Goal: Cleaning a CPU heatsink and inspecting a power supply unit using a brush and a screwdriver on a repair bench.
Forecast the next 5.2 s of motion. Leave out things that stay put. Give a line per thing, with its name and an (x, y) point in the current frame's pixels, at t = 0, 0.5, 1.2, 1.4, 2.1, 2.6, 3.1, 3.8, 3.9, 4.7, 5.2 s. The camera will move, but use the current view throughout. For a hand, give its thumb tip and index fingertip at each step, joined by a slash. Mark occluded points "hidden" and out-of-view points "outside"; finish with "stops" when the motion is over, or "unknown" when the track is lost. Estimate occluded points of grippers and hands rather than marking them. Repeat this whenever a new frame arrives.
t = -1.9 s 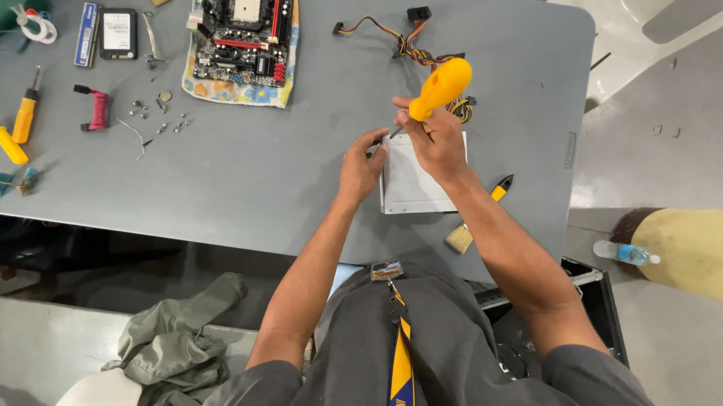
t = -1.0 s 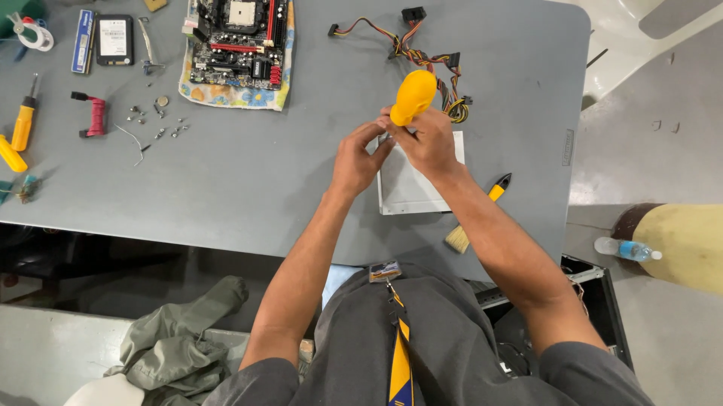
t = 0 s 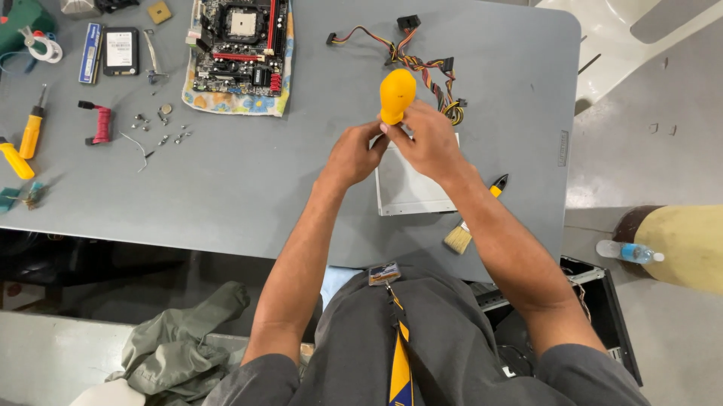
large yellow-handled screwdriver: (393, 108) (395, 112) (400, 114) (398, 115) (394, 124) (394, 110) (417, 94) (531, 173) stops
left hand: (385, 139)/(393, 139) (391, 135)/(394, 130) (391, 137)/(396, 132) (393, 140)/(394, 132) (388, 149)/(384, 138) (391, 149)/(383, 138) (392, 148)/(383, 136) (390, 134)/(382, 125) (385, 134)/(373, 122) (372, 205)/(366, 199) (364, 202)/(367, 203)
right hand: (382, 122)/(388, 124) (384, 126)/(393, 121) (385, 125)/(389, 126) (384, 124)/(403, 141) (386, 132)/(402, 148) (380, 125)/(406, 147) (388, 116)/(414, 141) (523, 191)/(526, 184) (520, 195)/(528, 185) (470, 183)/(473, 190) (432, 190)/(455, 177)

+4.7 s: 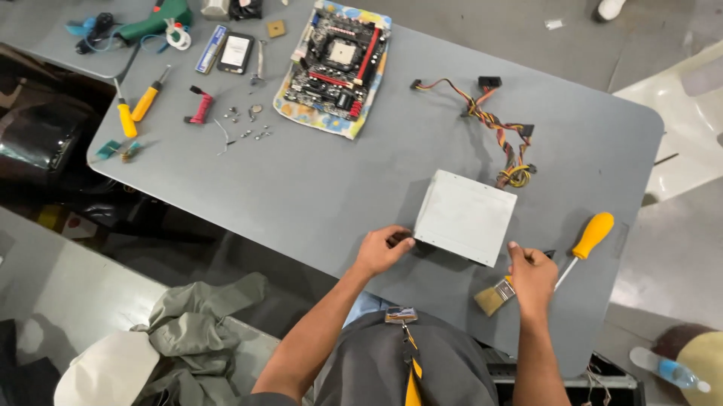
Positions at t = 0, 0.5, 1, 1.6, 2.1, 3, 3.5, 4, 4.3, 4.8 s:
grey power supply unit with cables: (465, 218) (465, 218) (474, 187) (506, 130) stops
yellow-handled paintbrush: (514, 283) (514, 283) (514, 283) (514, 283) (512, 279) (454, 258) (454, 261) (453, 253) (451, 255) (370, 252)
finned aluminium CPU heatsink: (215, 7) (215, 7) (215, 7) (215, 7) (215, 7) (215, 7) outside outside (286, 148) (290, 205)
left hand: (412, 240)/(407, 233) (407, 235)/(408, 237) (404, 236)/(405, 235) (395, 230)/(401, 230) (396, 231)/(399, 236) (219, 22)/(209, 6) (220, 16)/outside (231, 23)/outside (287, 159)/(289, 131) (280, 193)/(305, 196)
right hand: (513, 246)/(513, 253) (475, 242)/(500, 236) (436, 219)/(460, 200) (505, 171)/(509, 184) (512, 264)/(537, 272) (467, 245)/(444, 270) (466, 245)/(448, 269) (465, 240)/(447, 261) (463, 246)/(452, 259) (370, 236)/(370, 248)

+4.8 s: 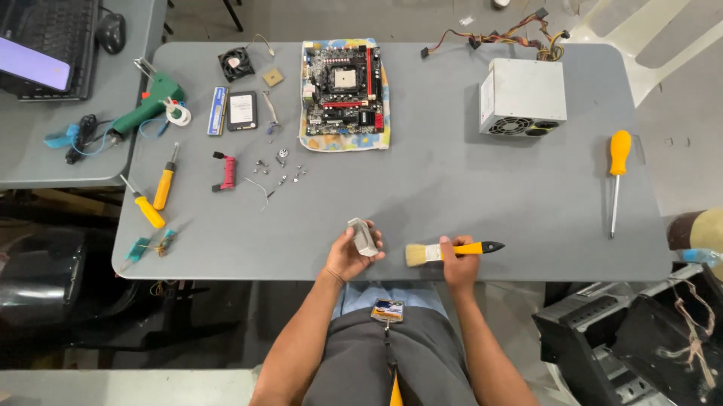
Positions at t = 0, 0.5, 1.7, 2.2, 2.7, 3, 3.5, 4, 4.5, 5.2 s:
yellow-handled paintbrush: (454, 250) (432, 265) (412, 220) (426, 231) (437, 233) (401, 230) (416, 230) (424, 227) (418, 225) (439, 208)
finned aluminium CPU heatsink: (363, 237) (370, 228) (339, 213) (350, 223) (372, 228) (354, 231) (346, 229) (349, 230) (357, 232) (340, 202)
left hand: (350, 228)/(371, 224) (355, 204)/(367, 208) (336, 193)/(326, 190) (348, 199)/(341, 207) (375, 199)/(372, 211) (349, 204)/(348, 214) (342, 204)/(340, 213) (344, 206)/(342, 214) (354, 207)/(349, 214) (329, 180)/(320, 193)
right hand: (445, 237)/(451, 248) (416, 262)/(418, 254) (392, 212)/(388, 213) (407, 219)/(403, 226) (416, 220)/(407, 226) (374, 217)/(373, 233) (391, 213)/(383, 224) (401, 213)/(393, 221) (401, 212)/(395, 221) (429, 191)/(422, 194)

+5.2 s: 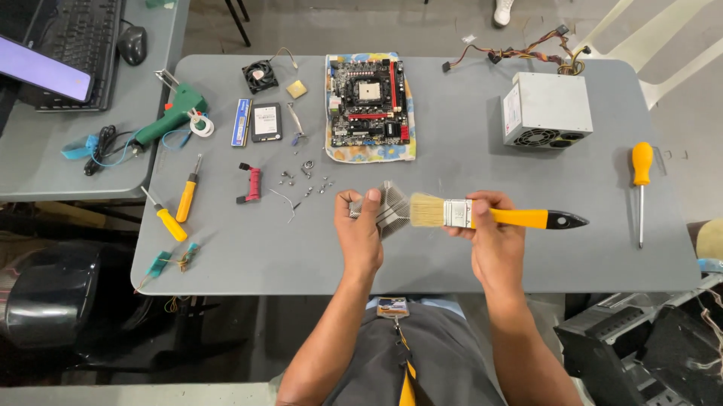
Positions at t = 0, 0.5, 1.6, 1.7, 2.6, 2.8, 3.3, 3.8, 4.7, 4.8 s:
yellow-handled paintbrush: (495, 215) (476, 222) (468, 227) (481, 216) (469, 217) (476, 219) (479, 215) (493, 217) (478, 213) (480, 217)
finned aluminium CPU heatsink: (384, 210) (374, 210) (379, 215) (383, 216) (385, 223) (391, 227) (397, 231) stops
left hand: (375, 188)/(364, 201) (382, 202)/(365, 196) (392, 210)/(370, 204) (395, 213)/(373, 206) (390, 211)/(377, 207) (388, 207)/(383, 206) (394, 207)/(393, 210) stops
right hand: (484, 198)/(470, 202) (436, 212)/(434, 203) (437, 218)/(422, 213) (451, 201)/(436, 197) (439, 213)/(430, 210) (437, 225)/(428, 215) (444, 203)/(435, 218) (453, 196)/(443, 213) (448, 197)/(438, 214) (446, 203)/(437, 221)

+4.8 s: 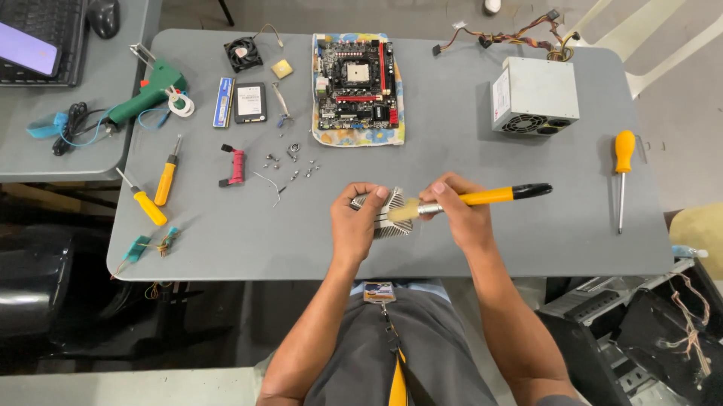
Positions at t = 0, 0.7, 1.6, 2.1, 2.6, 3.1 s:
yellow-handled paintbrush: (468, 200) (474, 203) (474, 196) (482, 194) (490, 210) (500, 214)
left hand: (385, 188)/(382, 192) (396, 188)/(388, 191) (391, 190)/(384, 191) (386, 193)/(385, 199) (397, 195)/(392, 198) (399, 200)/(389, 201)
right hand: (435, 185)/(425, 204) (443, 184)/(432, 203) (441, 180)/(434, 194) (459, 177)/(446, 193) (460, 191)/(448, 207) (471, 195)/(458, 210)

